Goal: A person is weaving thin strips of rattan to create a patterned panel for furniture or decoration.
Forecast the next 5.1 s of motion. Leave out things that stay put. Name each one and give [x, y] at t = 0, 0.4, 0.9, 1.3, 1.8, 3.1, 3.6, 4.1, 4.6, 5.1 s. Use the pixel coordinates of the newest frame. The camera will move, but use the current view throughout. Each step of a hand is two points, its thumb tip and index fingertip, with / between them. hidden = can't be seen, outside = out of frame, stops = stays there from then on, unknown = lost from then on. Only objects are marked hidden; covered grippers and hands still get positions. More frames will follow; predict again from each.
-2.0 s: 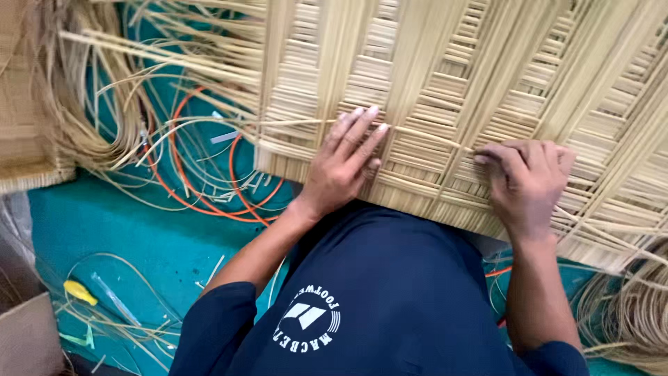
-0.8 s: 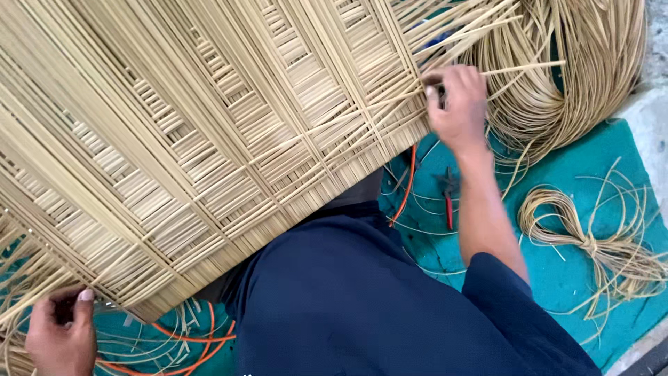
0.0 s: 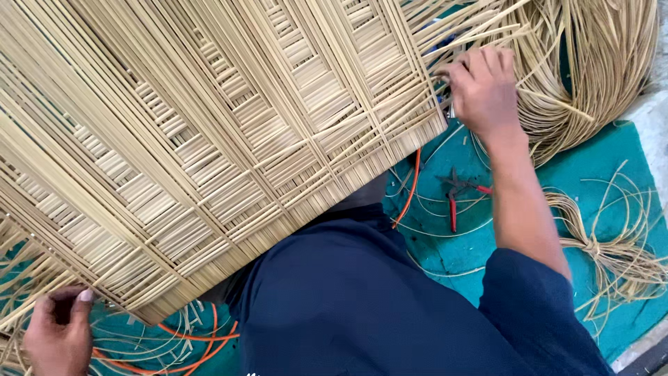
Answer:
thin rattan strip: [280, 155] [259, 171] outside outside outside outside outside outside outside hidden
left hand: [84, 292]/[80, 293] [82, 285]/[73, 282] outside outside outside outside outside outside outside outside
right hand: [448, 71]/[450, 66] [428, 55]/[433, 50] outside outside outside outside outside outside outside outside

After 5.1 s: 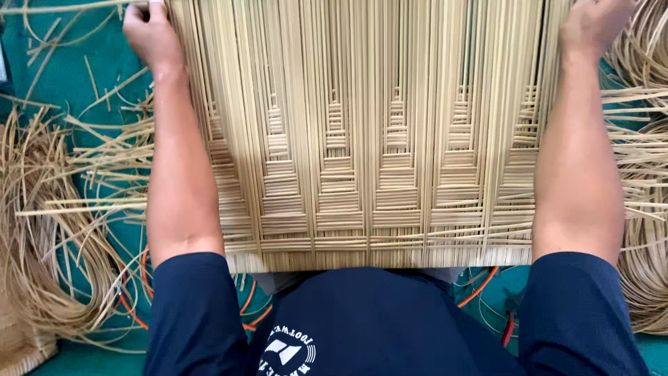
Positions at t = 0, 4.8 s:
left hand: outside/[159, 12] [205, 28]/[187, 3]
right hand: outside/[589, 6] [547, 27]/[560, 11]

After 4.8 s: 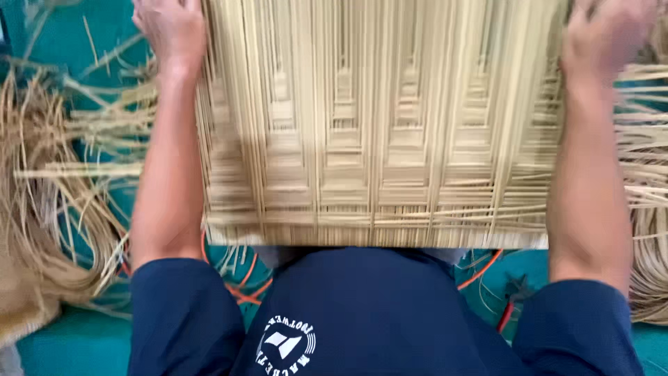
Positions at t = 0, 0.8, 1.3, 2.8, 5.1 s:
thin rattan strip: hidden [356, 210] [351, 212] [362, 199] outside
left hand: [196, 2]/outside [268, 209]/[270, 193] [189, 199]/[192, 195] [188, 161]/[186, 163] outside
right hand: [579, 12]/outside [471, 196]/[466, 191] [480, 201]/[461, 193] [393, 175]/[396, 170] outside

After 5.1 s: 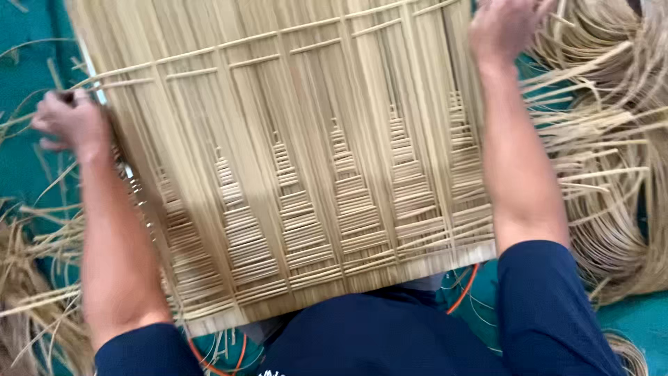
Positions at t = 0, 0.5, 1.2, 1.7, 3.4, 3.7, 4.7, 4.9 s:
thin rattan strip: [305, 48] [299, 37] [290, 35] [288, 38] hidden hidden hidden hidden
left hand: [79, 90]/[70, 96] [81, 86]/[81, 92] [180, 80]/[164, 49] [193, 86]/[172, 49] [195, 77]/[181, 46] unknown
right hand: [494, 0]/outside outside [402, 25]/outside [383, 12]/outside [380, 7]/outside [386, 111]/[394, 78] [356, 229]/[346, 215] [336, 239]/[327, 223]

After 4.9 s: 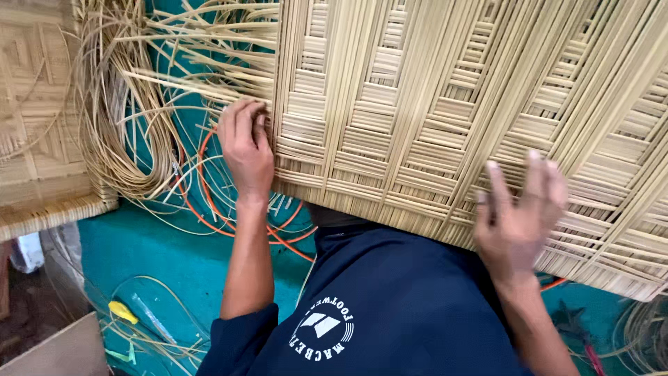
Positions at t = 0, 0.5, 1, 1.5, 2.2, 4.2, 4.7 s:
thin rattan strip: [430, 175] [434, 170] [430, 149] [446, 140] [485, 160] outside outside
left hand: [263, 115]/[264, 105] [269, 112]/[260, 111] [269, 79]/[263, 79] [272, 45]/[260, 53] [261, 52]/[255, 53] outside outside
right hand: [479, 188]/[485, 165] [390, 175]/[389, 147] [411, 174]/[412, 147] [453, 184]/[473, 154] [602, 214]/[629, 190] unknown

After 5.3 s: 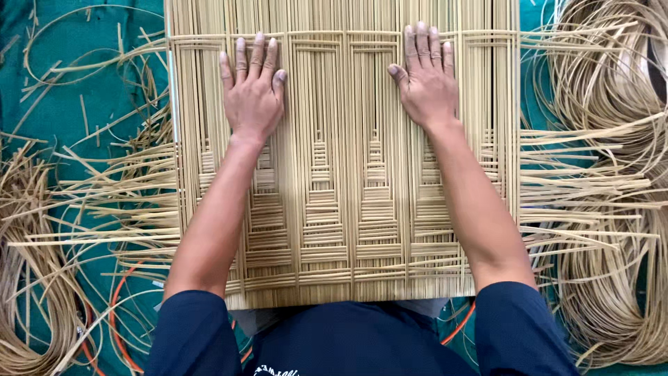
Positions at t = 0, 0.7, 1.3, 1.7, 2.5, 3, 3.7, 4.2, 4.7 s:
thin rattan strip: hidden hidden hidden [365, 228] [363, 201] [319, 183] [317, 180] [329, 177] [377, 180]
left hand: [286, 71]/[273, 39] [335, 75]/[323, 40] [326, 239]/[322, 204] [321, 247]/[313, 217] [347, 229]/[336, 198] [301, 224]/[280, 194] [177, 214]/[174, 213] [173, 189]/[166, 195] [168, 191]/[162, 194]
right hand: [392, 63]/[411, 27] [395, 44]/[396, 24] [396, 224]/[395, 192] [395, 234]/[392, 213] [376, 216]/[369, 195] [339, 205]/[332, 181] [267, 207]/[252, 191] [348, 214]/[345, 191] [450, 212]/[462, 187]

